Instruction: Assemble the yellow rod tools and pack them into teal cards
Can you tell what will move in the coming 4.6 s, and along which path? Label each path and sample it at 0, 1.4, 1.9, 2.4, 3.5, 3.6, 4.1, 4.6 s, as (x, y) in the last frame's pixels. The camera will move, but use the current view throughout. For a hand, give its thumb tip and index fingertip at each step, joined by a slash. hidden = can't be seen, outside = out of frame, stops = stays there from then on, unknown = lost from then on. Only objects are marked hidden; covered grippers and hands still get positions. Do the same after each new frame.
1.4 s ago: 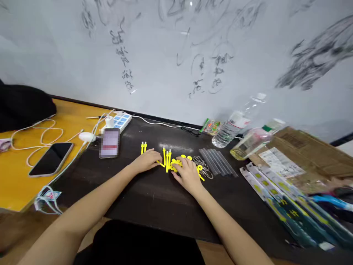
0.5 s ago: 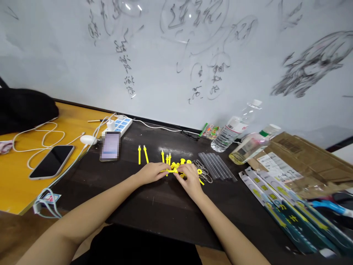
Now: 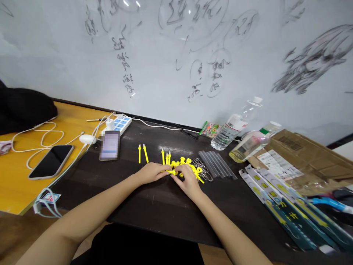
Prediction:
yellow plastic ring: (174, 172) (172, 174) (175, 174) (176, 171) (166, 171) (165, 171) hidden hidden
right hand: (173, 175)/(174, 174) (173, 177)/(171, 173) (177, 176)/(175, 174) (176, 174)/(177, 171) (179, 171)/(177, 174) (177, 172)/(176, 175) (175, 173)/(174, 176) (209, 171)/(211, 173)

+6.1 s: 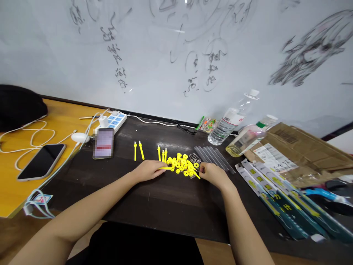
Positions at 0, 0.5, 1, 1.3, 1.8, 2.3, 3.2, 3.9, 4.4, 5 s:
metal wire hook: hidden (180, 167) (171, 177) (171, 173) (170, 172) hidden hidden hidden hidden hidden
left hand: (165, 170)/(166, 170) (167, 171)/(169, 170) (168, 176)/(167, 174) (169, 175)/(165, 176) (168, 175)/(164, 177) (168, 176)/(163, 178) (164, 173)/(162, 177) (164, 174)/(163, 175) (164, 174)/(163, 175) (164, 175)/(161, 178)
right hand: (202, 173)/(202, 174) (181, 174)/(182, 173) (170, 175)/(173, 176) (168, 178)/(172, 178) (170, 176)/(169, 171) (167, 178)/(169, 177) (169, 175)/(174, 177) (169, 174)/(173, 177) (169, 174)/(173, 177) (168, 176)/(170, 180)

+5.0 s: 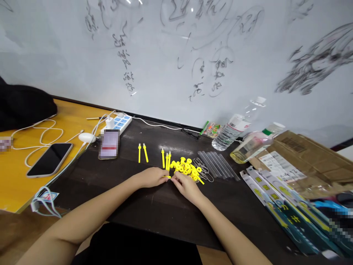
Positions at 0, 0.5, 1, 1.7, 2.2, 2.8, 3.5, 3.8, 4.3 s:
yellow plastic rod: (168, 177) (168, 177) (170, 178) (168, 175) (169, 176) (169, 176) (171, 174) stops
left hand: (168, 179)/(165, 181) (168, 178)/(165, 179) (171, 180)/(170, 179) (169, 176)/(167, 179) (169, 176)/(166, 178) (170, 177)/(169, 180) (170, 176)/(172, 177) (173, 176)/(176, 175) (171, 178)/(177, 169)
right hand: (172, 179)/(174, 184) (173, 178)/(175, 182) (174, 177)/(176, 181) (173, 178)/(172, 180) (174, 177)/(173, 180) (174, 177)/(173, 180) (175, 176)/(174, 179) (175, 176)/(174, 178) (174, 177)/(175, 171)

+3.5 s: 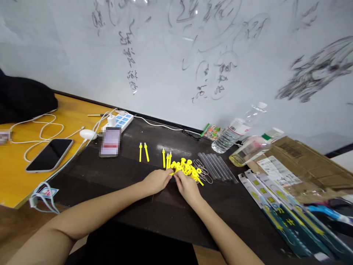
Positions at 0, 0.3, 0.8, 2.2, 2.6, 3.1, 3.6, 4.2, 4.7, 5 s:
yellow plastic rod: (172, 174) (172, 173) (173, 171) (170, 166) (169, 163) (163, 166) (167, 174) (162, 173) (160, 176) (160, 178)
yellow plastic ring: hidden hidden hidden (174, 175) (173, 173) (158, 175) (162, 182) (156, 182) stops
metal wire hook: hidden hidden hidden (177, 181) (176, 180) (159, 184) (165, 189) (159, 189) (158, 191) (158, 191)
left hand: (171, 176)/(173, 177) (174, 176)/(177, 175) (172, 178)/(178, 169) (169, 158)/(170, 153) (167, 155)/(168, 151) (170, 158)/(172, 154) (174, 169)/(176, 166) (169, 159)/(171, 165) (170, 164)/(171, 165) (173, 166)/(173, 168)
right hand: (176, 176)/(175, 179) (176, 176)/(175, 178) (175, 178)/(176, 171) (171, 182)/(172, 177) (171, 181)/(174, 183) (172, 183)/(170, 185) (182, 171)/(183, 175) (196, 166)/(193, 168) stops

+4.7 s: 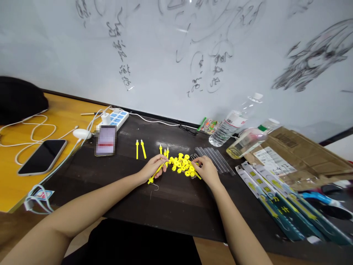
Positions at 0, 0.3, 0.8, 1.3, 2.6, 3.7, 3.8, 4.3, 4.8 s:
metal wire hook: (155, 187) (155, 188) (155, 188) (155, 189) hidden (147, 188) (147, 188) hidden hidden
thin yellow stick: (197, 175) (195, 172) (196, 173) (188, 163) (172, 170) (173, 170) (172, 170) hidden hidden
left hand: (167, 160)/(168, 161) (170, 161)/(170, 164) (169, 164)/(169, 165) (170, 165)/(168, 166) (168, 171)/(168, 175) stops
right hand: (193, 162)/(193, 164) (192, 163)/(192, 164) (191, 164)/(192, 165) (184, 164)/(185, 165) (173, 171)/(171, 173) stops

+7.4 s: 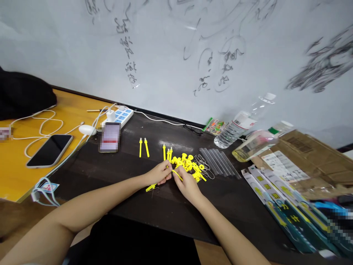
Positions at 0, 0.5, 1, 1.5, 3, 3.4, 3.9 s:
yellow plastic rod: (157, 183) (157, 182) (158, 182) (159, 184) (162, 178) stops
thin yellow stick: (178, 175) (178, 175) (178, 174) (175, 174) (182, 168) (196, 166) (202, 177)
left hand: (175, 168)/(171, 170) (175, 168)/(171, 170) (174, 168)/(170, 169) (174, 168)/(171, 169) (177, 166)/(178, 173) (177, 168)/(174, 172) (176, 166)/(171, 167)
right hand: (174, 174)/(174, 176) (174, 174)/(174, 176) (175, 173)/(175, 176) (173, 176)/(173, 177) (185, 168)/(180, 168) (194, 163)/(190, 160) (210, 162)/(213, 165)

